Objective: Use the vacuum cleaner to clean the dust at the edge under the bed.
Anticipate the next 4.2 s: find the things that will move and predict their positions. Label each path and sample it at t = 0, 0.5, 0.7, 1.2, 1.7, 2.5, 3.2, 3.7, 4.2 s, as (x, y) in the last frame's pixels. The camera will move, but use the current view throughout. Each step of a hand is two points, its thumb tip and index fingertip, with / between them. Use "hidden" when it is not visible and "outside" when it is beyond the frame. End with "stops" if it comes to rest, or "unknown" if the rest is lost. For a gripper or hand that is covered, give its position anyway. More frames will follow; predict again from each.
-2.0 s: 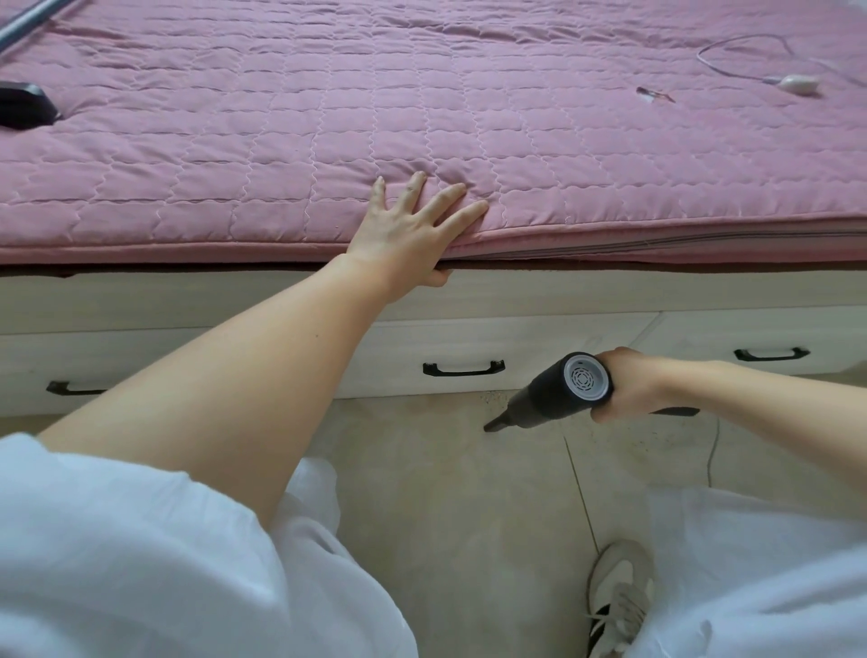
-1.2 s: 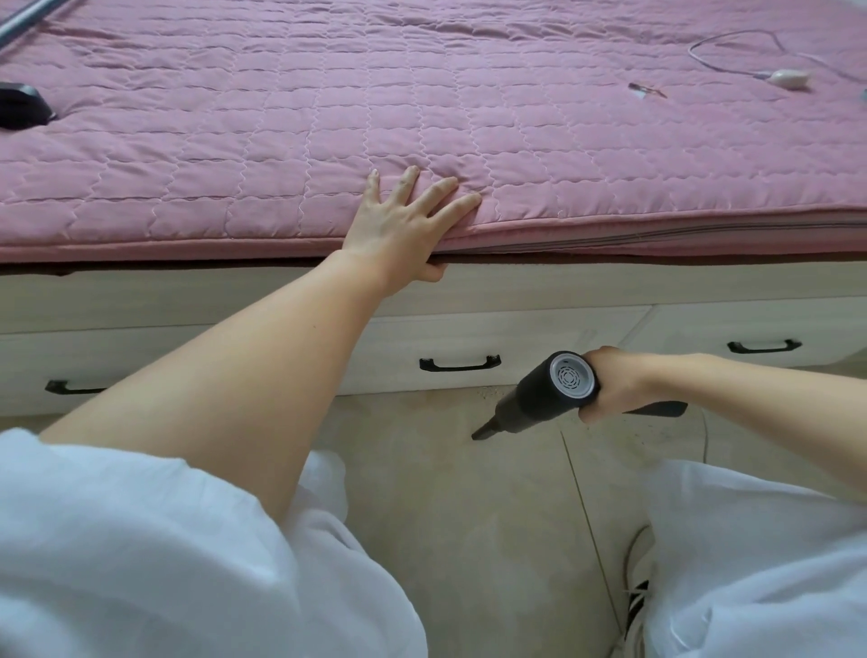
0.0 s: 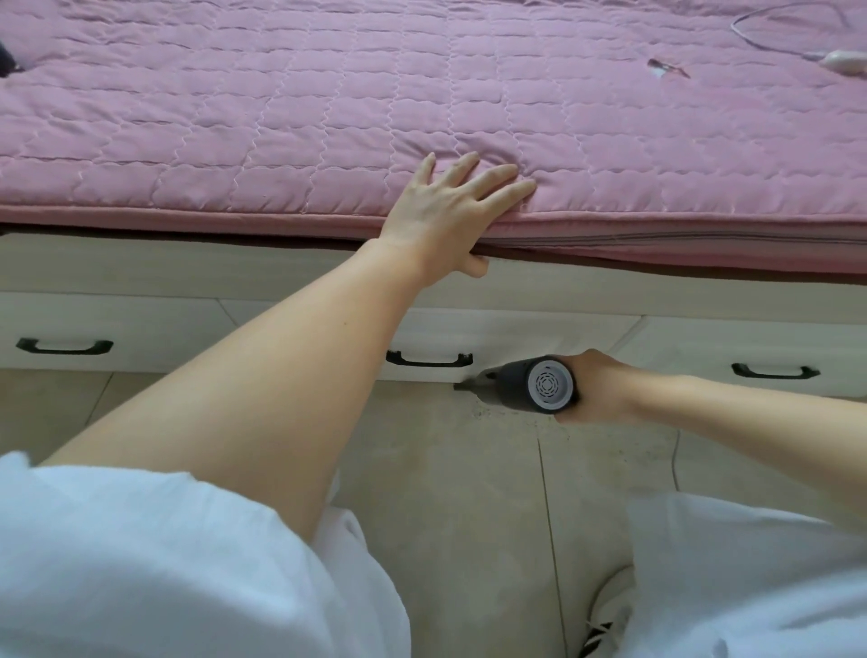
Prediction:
black handheld vacuum cleaner: (530, 385) (527, 403) (537, 391) (560, 376) (581, 384) (571, 392) (582, 388) (569, 398) (587, 398)
left hand: (474, 268)/(523, 170) (490, 261)/(514, 161) (494, 258)/(518, 158) (493, 259)/(512, 160) (483, 249)/(503, 169) (480, 252)/(499, 171) (478, 255)/(500, 175) (478, 258)/(503, 168) (492, 261)/(535, 171)
right hand: (553, 415)/(529, 373) (555, 428)/(540, 400) (567, 419)/(542, 381) (586, 410)/(575, 381) (609, 418)/(598, 391) (603, 424)/(580, 391) (611, 418)/(605, 399) (588, 433)/(571, 392) (610, 428)/(590, 390)

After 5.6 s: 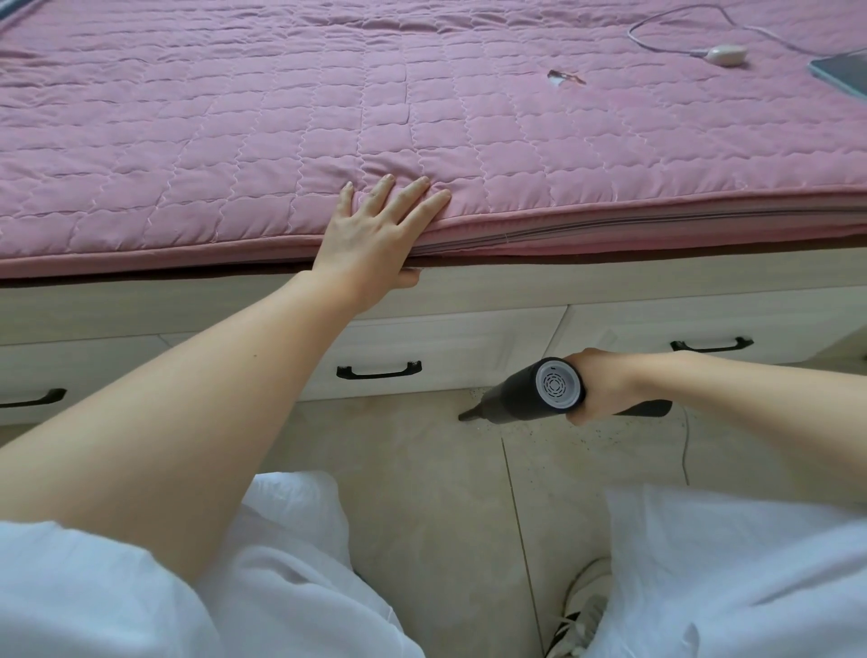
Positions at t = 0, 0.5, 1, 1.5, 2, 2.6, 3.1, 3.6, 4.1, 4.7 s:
black handheld vacuum cleaner: (538, 391) (543, 387) (558, 395) (575, 407) (548, 385) (557, 375) (569, 389) (565, 395) (598, 391) (606, 394)
left hand: (413, 275)/(438, 182) (412, 274)/(438, 184) (414, 273)/(437, 181) (416, 274)/(438, 180) (446, 273)/(464, 178) (454, 272)/(478, 184) (500, 262)/(520, 175) (505, 258)/(521, 172) stops
right hand: (571, 416)/(559, 396) (578, 413)/(572, 395) (592, 420)/(579, 397) (615, 433)/(608, 411) (583, 408)/(575, 391) (588, 400)/(569, 376) (598, 413)/(575, 388) (590, 419)/(572, 390) (634, 417)/(600, 388) (642, 416)/(610, 393)

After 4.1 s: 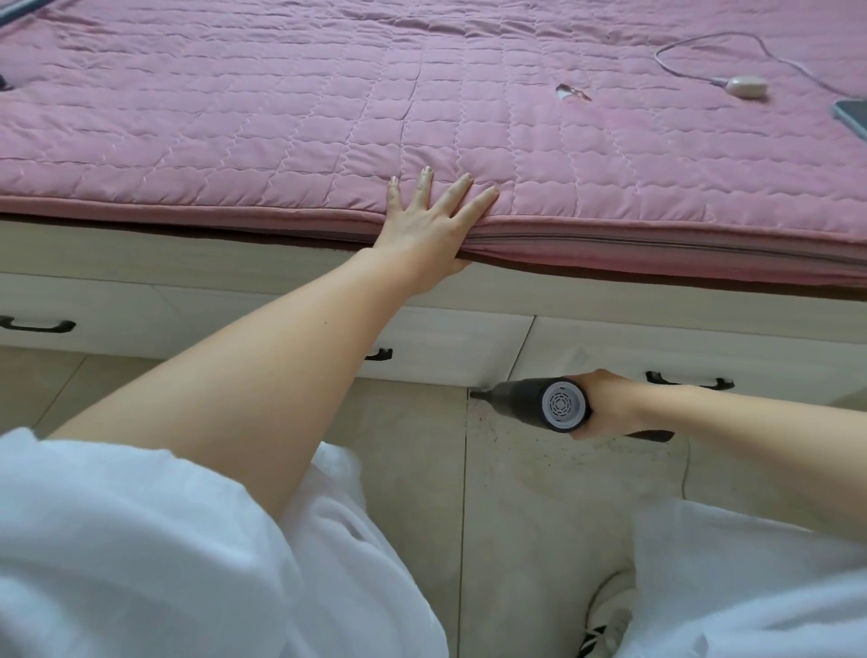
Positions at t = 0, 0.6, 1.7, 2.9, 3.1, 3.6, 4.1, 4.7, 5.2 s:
black handheld vacuum cleaner: (545, 403) (550, 407) (555, 395) (561, 398) (552, 401) (567, 408) (583, 416) (580, 430) (608, 422)
left hand: (469, 254)/(489, 179) (468, 255)/(489, 180) (467, 255)/(489, 177) (467, 256)/(489, 180) (466, 255)/(489, 177) (470, 260)/(494, 175) (467, 266)/(501, 179) (480, 270)/(526, 182) (499, 272)/(549, 185)
right hand: (572, 434)/(549, 402) (579, 434)/(555, 407) (584, 426)/(580, 410) (588, 430)/(585, 410) (580, 431)/(578, 412) (594, 437)/(594, 418) (613, 447)/(613, 428) (616, 459)/(608, 439) (642, 453)/(632, 432)

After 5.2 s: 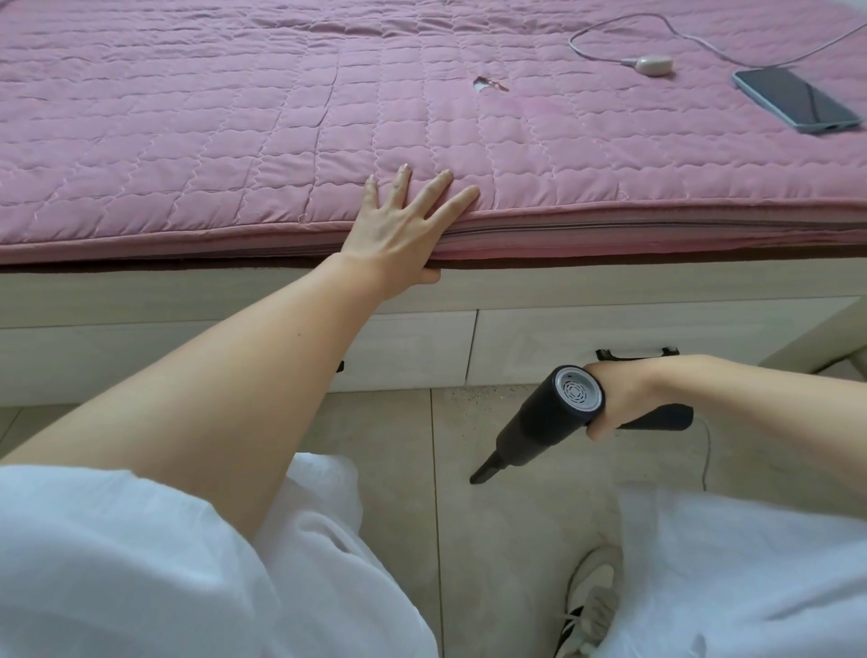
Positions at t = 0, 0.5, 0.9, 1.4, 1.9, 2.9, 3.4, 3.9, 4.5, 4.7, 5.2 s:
black handheld vacuum cleaner: (557, 407) (548, 397) (542, 385) (532, 386) (519, 388) (533, 388) (547, 387) (553, 383) (570, 393) stops
left hand: (433, 271)/(467, 179) (435, 270)/(469, 179) (435, 269)/(468, 178) (435, 268)/(468, 178) (435, 269)/(467, 179) (436, 269)/(468, 180) (435, 269)/(468, 180) (439, 269)/(471, 179) (461, 271)/(498, 179) stops
right hand: (591, 433)/(581, 414) (578, 420)/(575, 402) (573, 410)/(569, 392) (559, 411)/(538, 383) (548, 412)/(524, 382) (559, 414)/(539, 382) (575, 416)/(556, 387) (583, 413)/(574, 390) (599, 423)/(592, 398) (607, 428)/(597, 402) (607, 426)/(597, 402)

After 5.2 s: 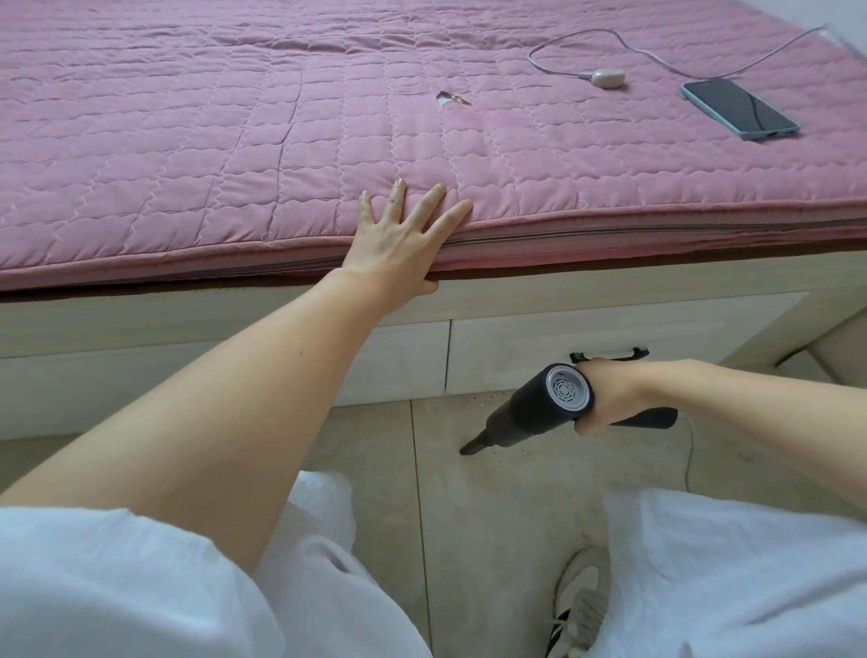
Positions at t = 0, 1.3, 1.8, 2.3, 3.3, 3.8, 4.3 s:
black handheld vacuum cleaner: (546, 400) (560, 406) (577, 427) (587, 411) (583, 374) (573, 369) (558, 363)
left hand: (432, 280)/(460, 193) (430, 280)/(459, 194) (429, 281)/(459, 196) (459, 280)/(477, 191) (484, 281)/(496, 188) (478, 279)/(495, 189) (474, 273)/(496, 192)
right hand: (580, 428)/(570, 406) (597, 432)/(578, 407) (618, 448)/(607, 427) (624, 432)/(610, 412) (618, 397)/(604, 378) (606, 392)/(591, 371) (589, 383)/(574, 363)

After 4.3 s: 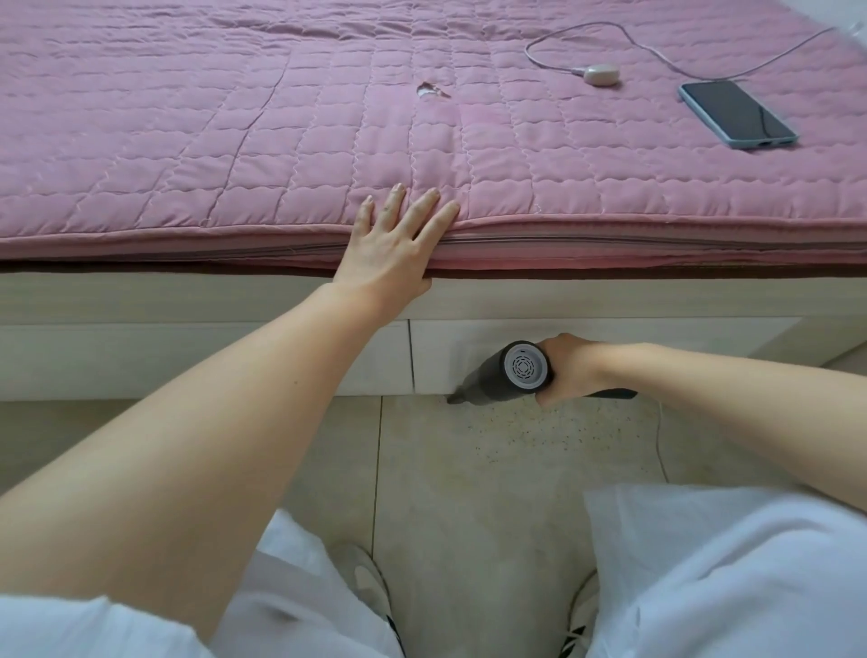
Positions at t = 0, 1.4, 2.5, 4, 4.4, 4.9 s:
black handheld vacuum cleaner: (509, 373) (522, 406) (568, 412) (537, 392) (528, 392) (545, 396)
left hand: (425, 273)/(448, 191) (445, 278)/(460, 185) (487, 280)/(509, 182) stops
right hand: (539, 397)/(527, 375) (550, 430)/(532, 402) (603, 440)/(587, 410) (570, 418)/(549, 393) (560, 419)/(538, 391) (579, 424)/(559, 393)

